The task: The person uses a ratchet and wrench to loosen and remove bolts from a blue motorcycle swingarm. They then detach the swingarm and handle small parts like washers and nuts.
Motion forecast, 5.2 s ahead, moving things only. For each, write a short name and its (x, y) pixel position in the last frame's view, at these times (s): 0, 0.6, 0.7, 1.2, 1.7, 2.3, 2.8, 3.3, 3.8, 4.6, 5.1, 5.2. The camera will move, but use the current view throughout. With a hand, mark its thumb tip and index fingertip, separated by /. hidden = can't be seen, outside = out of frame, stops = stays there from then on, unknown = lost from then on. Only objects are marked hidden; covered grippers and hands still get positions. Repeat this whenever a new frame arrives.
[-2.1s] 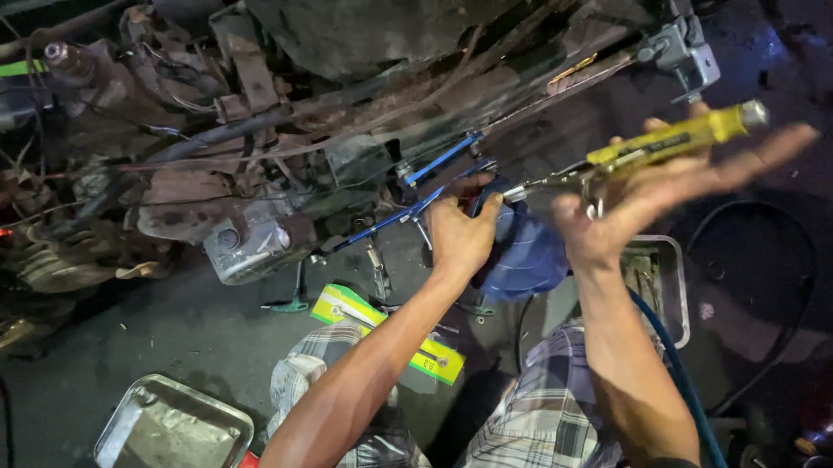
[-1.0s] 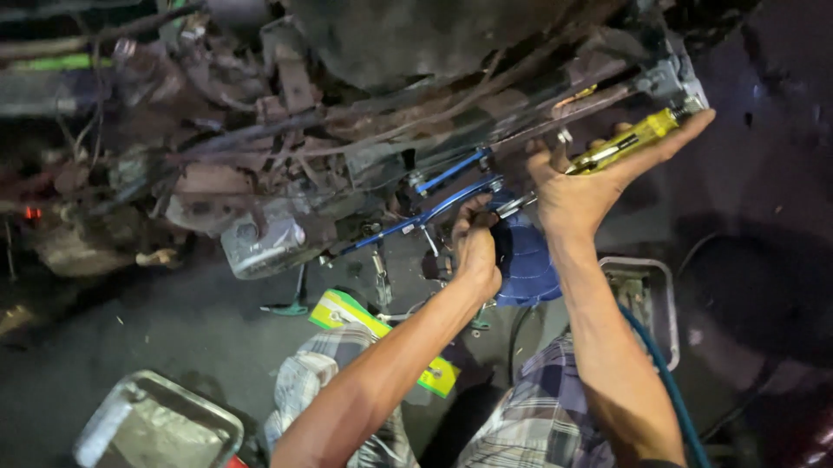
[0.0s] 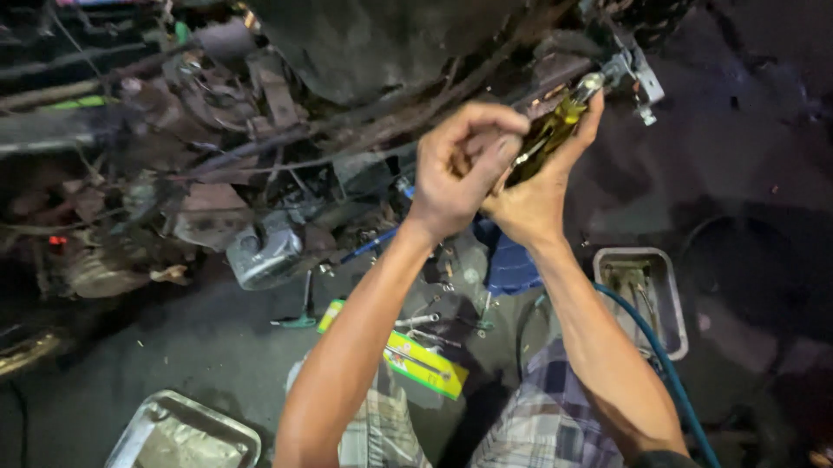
yellow-handled locking pliers: (547, 137) (553, 147) (550, 152) (549, 155) (565, 170) (550, 156) (549, 158) (534, 153) (538, 155) (560, 149) (565, 144) (579, 138)
left hand: (515, 141)/(520, 129) (548, 184)/(569, 109) (557, 184)/(581, 111) (549, 196)/(574, 120) (570, 209)/(597, 131) (556, 202)/(580, 122) (549, 204)/(577, 124) (543, 197)/(564, 117) (544, 202)/(565, 119) (573, 199)/(598, 156) (578, 178)/(597, 157) (580, 181)/(583, 144)
right hand: (478, 165)/(601, 100) (632, 81)/(679, 138) (625, 87)/(689, 129) (633, 105)/(663, 126) (630, 130)/(621, 98) (628, 149)/(636, 79) (624, 131)/(625, 113) (608, 155)/(611, 65) (643, 132)/(607, 80) (468, 154)/(614, 62) (475, 169)/(607, 80) (495, 160)/(666, 74)

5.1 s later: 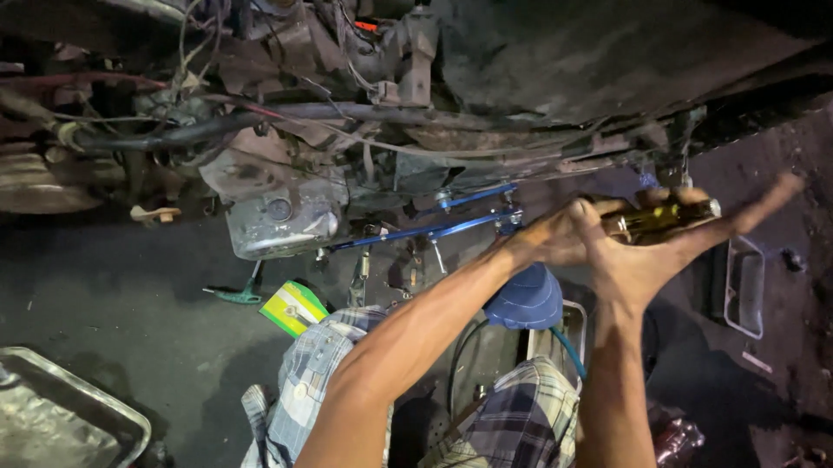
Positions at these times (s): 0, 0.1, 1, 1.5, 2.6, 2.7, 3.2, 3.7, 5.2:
yellow-handled locking pliers: (651, 220) (656, 217) (635, 222) (636, 226) (635, 217) (626, 221) (667, 214) (637, 219) (632, 216)
left hand: (625, 246)/(642, 233) (620, 248)/(630, 217) (627, 248)/(634, 235) (635, 261)/(650, 228) (633, 261)/(645, 229) (625, 252)/(638, 209) (618, 245)/(623, 228) (605, 199)/(608, 191) (614, 239)/(632, 211)
right hand: (576, 214)/(774, 198) (598, 214)/(790, 206) (717, 186)/(747, 253) (699, 201)/(698, 214) (694, 264)/(796, 158) (596, 261)/(811, 170) (651, 190)/(726, 164) (742, 197)/(708, 193) (629, 204)/(769, 179)

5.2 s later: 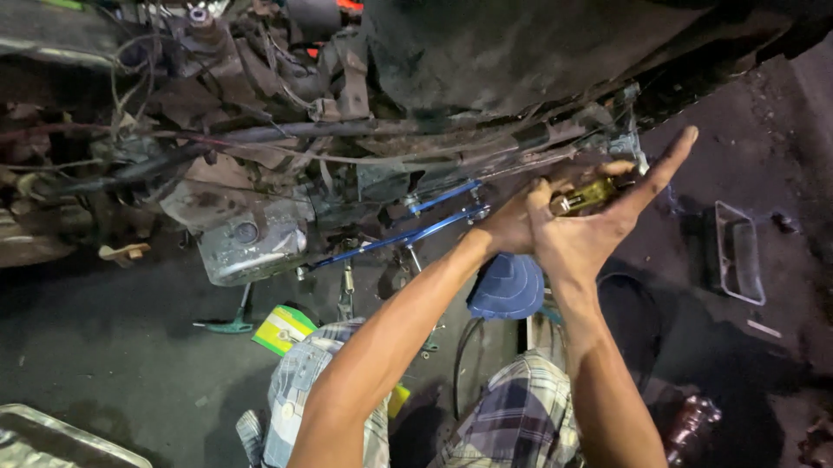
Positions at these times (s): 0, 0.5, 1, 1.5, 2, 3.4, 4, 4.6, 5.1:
yellow-handled locking pliers: (583, 198) (593, 192) (579, 201) (581, 195) (595, 202) (542, 237) (506, 257) (525, 224) (469, 247)
left hand: (574, 222)/(588, 193) (577, 226)/(547, 217) (564, 229)/(598, 184) (577, 226)/(590, 180) (579, 239)/(589, 193) (528, 255)/(536, 223) (459, 273)/(480, 233) (536, 253)/(496, 244) (464, 303)/(416, 266)
right hand: (575, 186)/(690, 144) (550, 183)/(630, 150) (648, 187)/(642, 178) (524, 224)/(673, 130) (561, 195)/(661, 130) (490, 220)/(513, 207) (458, 247)/(470, 252) (529, 291)/(541, 246) (456, 223)/(445, 234)

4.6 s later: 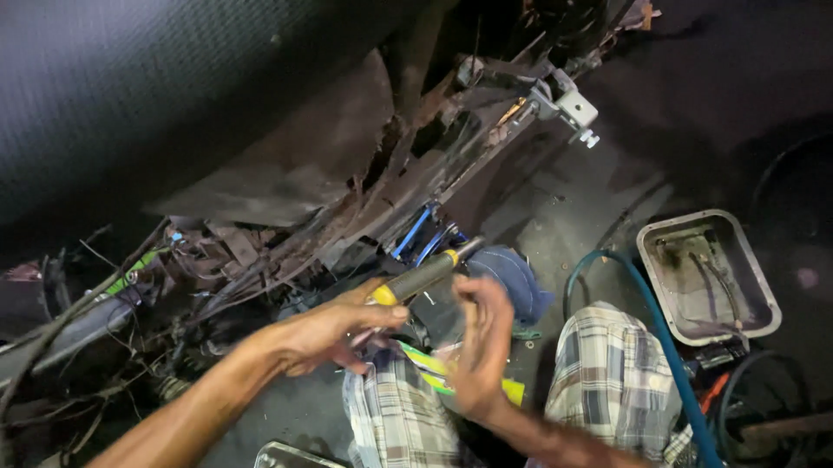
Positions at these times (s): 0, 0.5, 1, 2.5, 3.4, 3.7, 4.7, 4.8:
yellow-handled locking pliers: (419, 278) (431, 288) (432, 288) (434, 295) (425, 306) (441, 298) stops
left hand: (404, 324)/(416, 298) (430, 351)/(398, 318) (426, 351)/(396, 333) (426, 352)/(407, 350) (402, 360)/(412, 327) (346, 330)/(354, 289) (328, 325)/(341, 306) (332, 324)/(343, 305)
right hand: (434, 350)/(447, 291) (392, 282)/(396, 291) (392, 296)/(401, 293) (403, 303)/(419, 295) (384, 302)/(394, 307) (403, 305)/(417, 306) (416, 306)/(427, 306) (414, 303)/(426, 302)

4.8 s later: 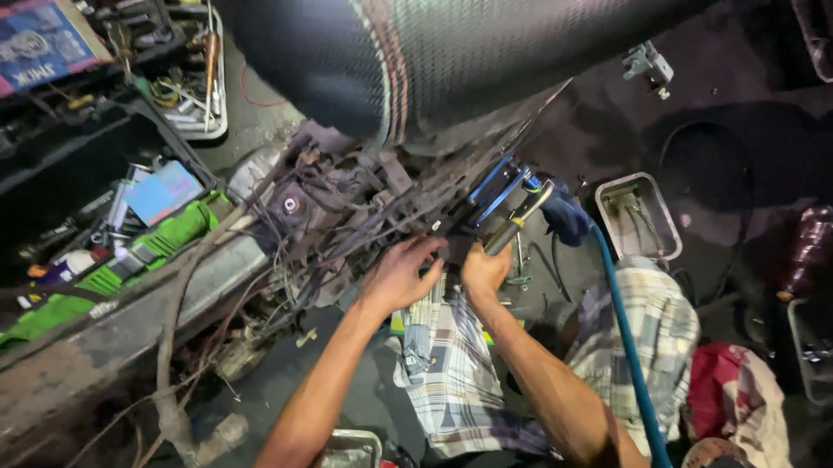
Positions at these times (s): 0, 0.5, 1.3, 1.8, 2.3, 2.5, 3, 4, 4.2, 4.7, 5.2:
yellow-handled locking pliers: (509, 231) (529, 233) (551, 231) (527, 233) (515, 230) (516, 232) (514, 229) (505, 232) (501, 239) (494, 238) (535, 250)
left hand: (443, 258)/(449, 240) (439, 253)/(447, 236) (445, 253)/(451, 235) (447, 254)/(453, 237) (446, 252)/(449, 238) (444, 252)/(449, 237) (450, 252)/(450, 242) (450, 253)/(451, 238) (457, 259)/(454, 243) (502, 269)/(484, 264) (547, 280)/(530, 274)
right hand: (478, 242)/(487, 241) (498, 257)/(496, 247) (532, 256)/(525, 240) (498, 256)/(498, 248) (482, 252)/(486, 242) (482, 250)/(485, 240) (487, 249)/(490, 246) (470, 249)/(481, 253) (480, 266)/(483, 250) (467, 277)/(470, 254) (533, 265)/(515, 243)

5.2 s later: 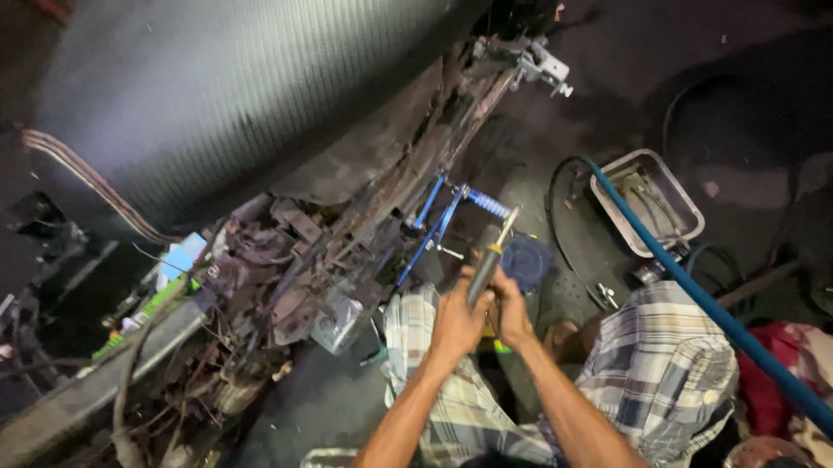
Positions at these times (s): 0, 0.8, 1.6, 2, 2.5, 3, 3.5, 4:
yellow-handled locking pliers: (487, 264) (507, 264) (486, 260) (485, 258) (486, 259) (483, 254) (476, 255) (476, 263)
left hand: (490, 294)/(480, 290) (495, 290)/(491, 260) (482, 324)/(473, 253) (477, 327)/(474, 258) (443, 310)/(433, 252) (492, 272)/(478, 253) (476, 269)/(470, 252) (460, 293)/(467, 276)
right hand: (491, 279)/(477, 259) (481, 292)/(482, 275) (459, 279)/(470, 268) (457, 267)/(460, 267) (459, 272)/(466, 264) (461, 276)/(466, 271) (455, 271)/(465, 267) (451, 277)/(472, 271)

